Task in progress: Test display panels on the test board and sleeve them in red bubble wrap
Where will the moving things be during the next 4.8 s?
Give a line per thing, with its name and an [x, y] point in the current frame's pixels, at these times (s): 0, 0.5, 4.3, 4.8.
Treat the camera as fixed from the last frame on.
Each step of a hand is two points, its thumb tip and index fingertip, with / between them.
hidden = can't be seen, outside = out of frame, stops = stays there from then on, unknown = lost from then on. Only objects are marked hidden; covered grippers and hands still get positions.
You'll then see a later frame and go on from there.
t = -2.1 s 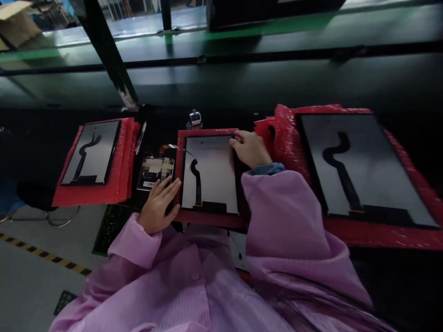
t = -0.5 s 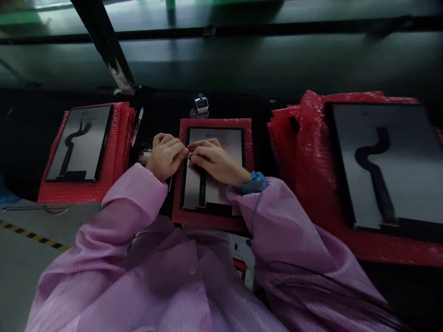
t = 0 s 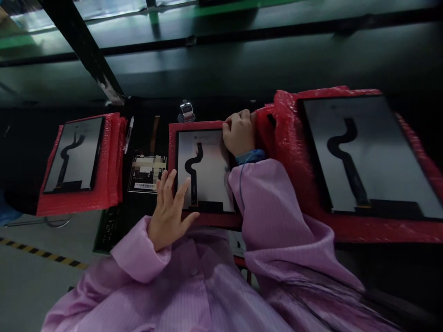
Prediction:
display panel with black flex cable: [204, 172] [216, 164] hidden hidden
red bubble wrap sleeve: [208, 220] [210, 229] hidden hidden
red bubble wrap sleeve: [292, 148] [292, 148] [292, 148] [293, 157]
left hand: [196, 206]/[186, 175] [190, 204]/[159, 169] unknown
right hand: [223, 124]/[222, 125] [269, 100]/[258, 105] [291, 217]/[338, 201] unknown

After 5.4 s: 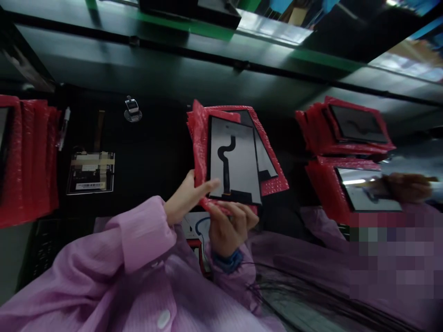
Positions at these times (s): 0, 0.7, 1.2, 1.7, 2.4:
display panel with black flex cable: [234, 160] [171, 172] [182, 169] [161, 165] [156, 170]
red bubble wrap sleeve: [201, 155] [136, 166] [139, 172] [127, 179] [126, 168]
left hand: [215, 177]/[207, 170] [148, 192]/[144, 187] [134, 188]/[127, 178] [125, 190]/[121, 175] [140, 190]/[128, 174]
right hand: [215, 208]/[206, 206] [191, 201]/[188, 190] [206, 194]/[204, 184] [187, 191]/[185, 181] [182, 192]/[180, 183]

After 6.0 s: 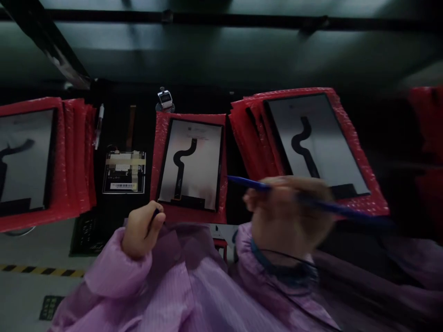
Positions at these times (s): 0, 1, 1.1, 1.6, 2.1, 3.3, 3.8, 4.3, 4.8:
blue pen: [305, 200] [233, 199] [239, 201] [231, 231] [231, 243] hidden hidden hidden hidden
orange test ribbon cable: [131, 126] [131, 126] [131, 126] [131, 126] [131, 126] [125, 108] [142, 120] [158, 140] [165, 147]
left hand: [162, 212]/[161, 220] [167, 213]/[174, 207] [175, 218]/[182, 211] [193, 244]/[200, 228] [199, 248]/[203, 206] [126, 104]/[137, 114] [148, 117]/[153, 127] [157, 137]/[156, 148] [164, 151]/[162, 159]
right hand: [282, 177]/[275, 192] [211, 182]/[220, 201] [218, 187]/[228, 206] [203, 213]/[210, 231] [182, 235]/[166, 236] [176, 173]/[187, 142] [177, 168]/[178, 138] unknown

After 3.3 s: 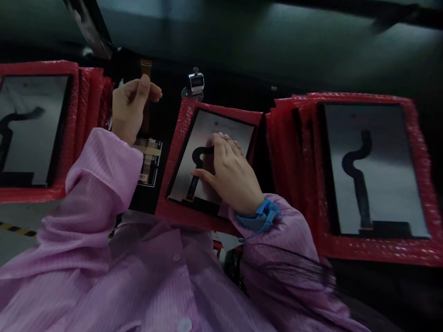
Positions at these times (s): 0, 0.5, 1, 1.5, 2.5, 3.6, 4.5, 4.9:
orange test ribbon cable: [146, 78] [165, 96] [176, 125] [183, 134] [185, 137] [175, 133] [156, 130] [156, 130]
left hand: [149, 72]/[158, 89] [174, 93]/[177, 107] [177, 120]/[173, 134] [182, 139]/[177, 148] [181, 140]/[178, 149] [183, 132]/[180, 135] [150, 180]/[161, 170] [168, 193]/[177, 183]
right hand: [190, 166]/[209, 132] [194, 160]/[202, 126] unknown

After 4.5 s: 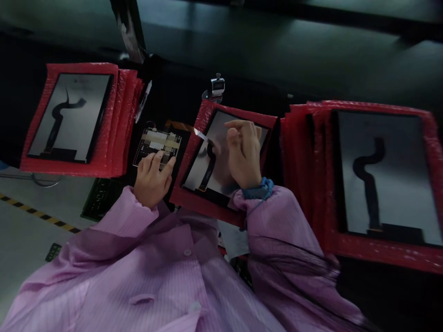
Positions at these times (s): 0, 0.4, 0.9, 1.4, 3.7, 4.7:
display panel with black flex cable: [223, 157] [225, 158] [228, 153] [182, 139] hidden [213, 137]
left hand: [167, 171]/[177, 163] [183, 183]/[192, 175] [196, 168]/[191, 173] [181, 125]/[191, 93] unknown
right hand: [232, 131]/[224, 131] [231, 199]/[243, 185] [272, 214]/[287, 176] [182, 197]/[188, 162] [199, 149]/[217, 122] [289, 76]/[289, 79]

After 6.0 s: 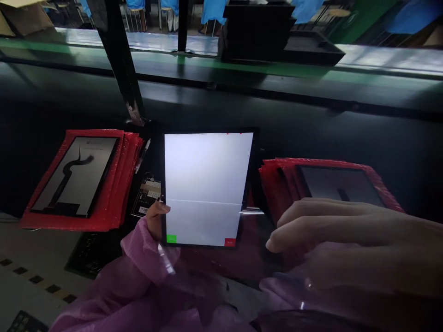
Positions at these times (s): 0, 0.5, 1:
display panel with black flex cable: [206, 188] [212, 195] hidden

